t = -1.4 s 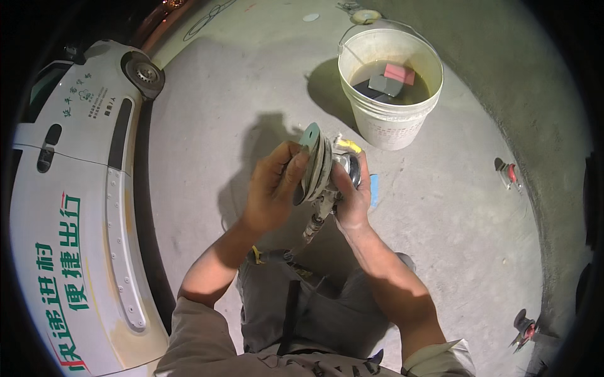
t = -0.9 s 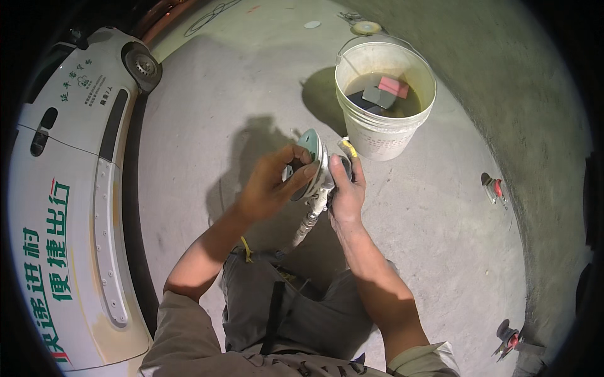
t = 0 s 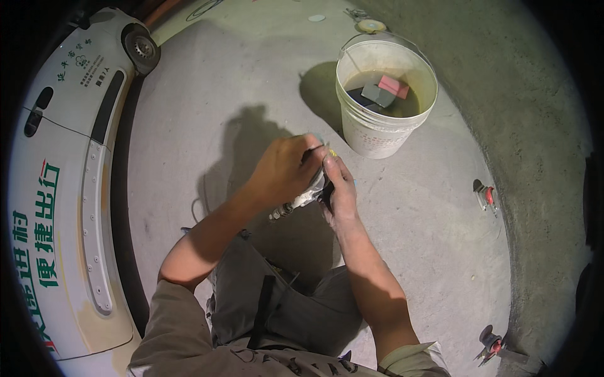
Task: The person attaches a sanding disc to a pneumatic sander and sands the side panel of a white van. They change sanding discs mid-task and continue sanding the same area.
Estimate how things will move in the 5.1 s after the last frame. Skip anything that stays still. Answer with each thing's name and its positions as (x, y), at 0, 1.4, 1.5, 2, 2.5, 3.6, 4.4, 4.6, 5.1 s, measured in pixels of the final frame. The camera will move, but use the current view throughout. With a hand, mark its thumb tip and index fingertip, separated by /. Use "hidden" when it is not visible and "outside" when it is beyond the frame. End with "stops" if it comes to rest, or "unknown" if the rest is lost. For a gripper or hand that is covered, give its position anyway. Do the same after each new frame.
pneumatic orbital sander: (316, 184) (319, 184) (316, 185) (313, 192) (324, 173) (332, 185) (319, 187) (319, 187) (309, 197)
teal sanding disc with white back: (315, 151) (318, 159) (318, 159) (309, 177) (321, 146) (321, 156) (314, 163) (314, 160) (303, 173)
left hand: (323, 150)/(314, 154) (319, 177)/(327, 137) (315, 171)/(324, 135) (307, 148)/(314, 126) (299, 169)/(319, 136) (317, 166)/(323, 160) (309, 157)/(310, 163) (302, 146)/(306, 155) (296, 165)/(299, 175)
right hand: (328, 157)/(318, 151) (329, 162)/(322, 148) (324, 165)/(318, 149) (333, 165)/(316, 153) (324, 167)/(333, 142) (337, 172)/(346, 153) (327, 170)/(323, 154) (328, 171)/(325, 153) (314, 180)/(305, 163)

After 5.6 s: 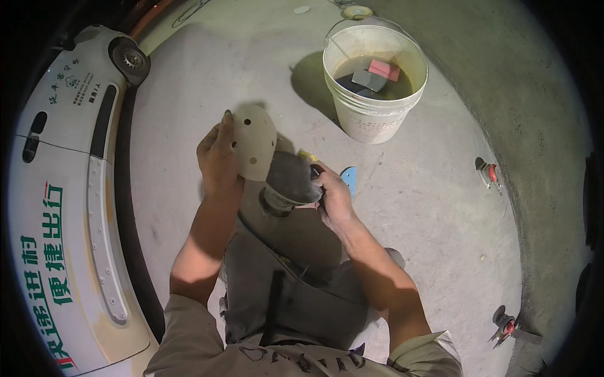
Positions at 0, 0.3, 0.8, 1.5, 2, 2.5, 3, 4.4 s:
pneumatic orbital sander: (295, 181) (303, 172) (274, 198) (318, 173) (325, 188) (266, 189) (216, 178) (103, 195)
teal sanding disc with white back: (252, 142) (171, 76) (356, 181) stops
blue sanding disc: (348, 180) (348, 180) (348, 180) (360, 194) (313, 169) (247, 137) (157, 183) (69, 214)
left hand: (230, 118)/(245, 122) (145, 80)/(162, 71) (258, 184)/(266, 171) (336, 173)/(351, 175) (350, 189)/(351, 181) (258, 139)/(256, 139) (164, 175)/(171, 156) (79, 210)/(81, 213)
right hand: (317, 178)/(303, 162) (320, 169)/(308, 154) (305, 163)/(285, 159) (303, 206)/(353, 162) (298, 214)/(347, 166) (268, 196)/(276, 169) (222, 178)/(216, 170) (102, 181)/(100, 184)

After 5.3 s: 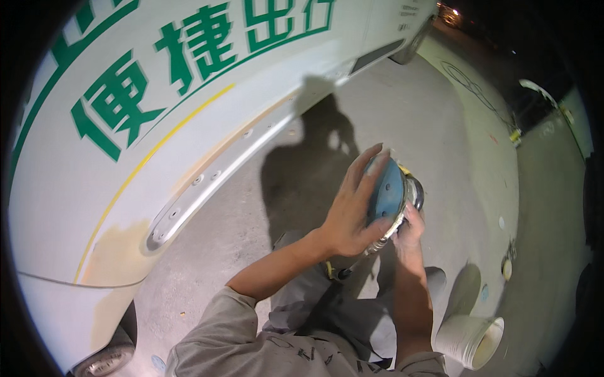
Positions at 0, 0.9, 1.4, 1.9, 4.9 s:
pneumatic orbital sander: (403, 196) (268, 142) (299, 103) (268, 119) (200, 185)
left hand: (392, 220)/(385, 155) (47, 139)/(40, 96) unknown
right hand: (403, 206)/(395, 175) (257, 147)/(278, 134) (289, 107)/(307, 98) (259, 128)/(272, 114) (196, 197)/(203, 182)

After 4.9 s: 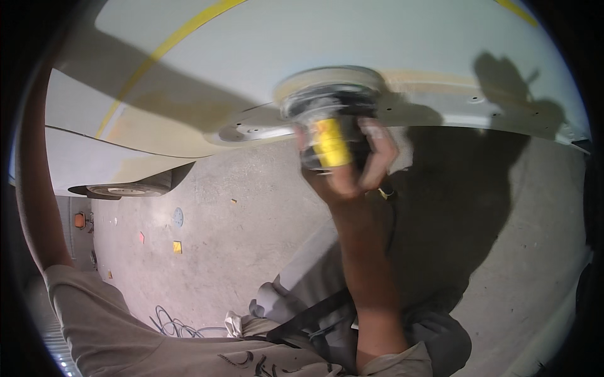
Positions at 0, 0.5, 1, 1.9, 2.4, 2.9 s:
pneumatic orbital sander: (330, 118) (307, 123) (531, 135) (548, 133) (543, 126) (318, 121)
right hand: (311, 130)/(337, 120) (283, 147)/(298, 142) (505, 116)/(539, 130) (536, 121)/(559, 137) (531, 119)/(552, 130) (287, 157)/(294, 149)

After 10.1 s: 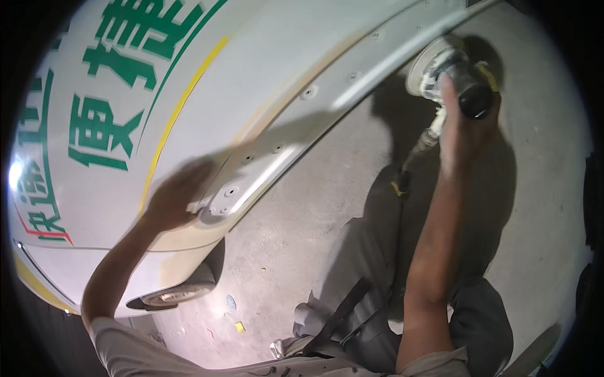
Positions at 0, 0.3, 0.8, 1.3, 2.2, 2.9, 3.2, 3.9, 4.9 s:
pneumatic orbital sander: (451, 77) (482, 92) (448, 111) (256, 180) (239, 171) (350, 123) (325, 128) (353, 104) (352, 105)
left hand: (167, 185)/(168, 157) (294, 84)/(327, 53) (242, 142)/(268, 115) (166, 194)/(180, 165) (80, 168)/(67, 139) (114, 62)/(115, 21) (133, 47)/outside (126, 52)/(135, 2) (127, 50)/(135, 1)
right hand: (432, 66)/(467, 61) (484, 91)/(507, 89) (452, 104)/(467, 92) (257, 177)/(267, 166) (242, 167)/(249, 159) (347, 121)/(362, 120) (320, 126)/(338, 123) (345, 104)/(365, 99) (343, 106)/(363, 98)

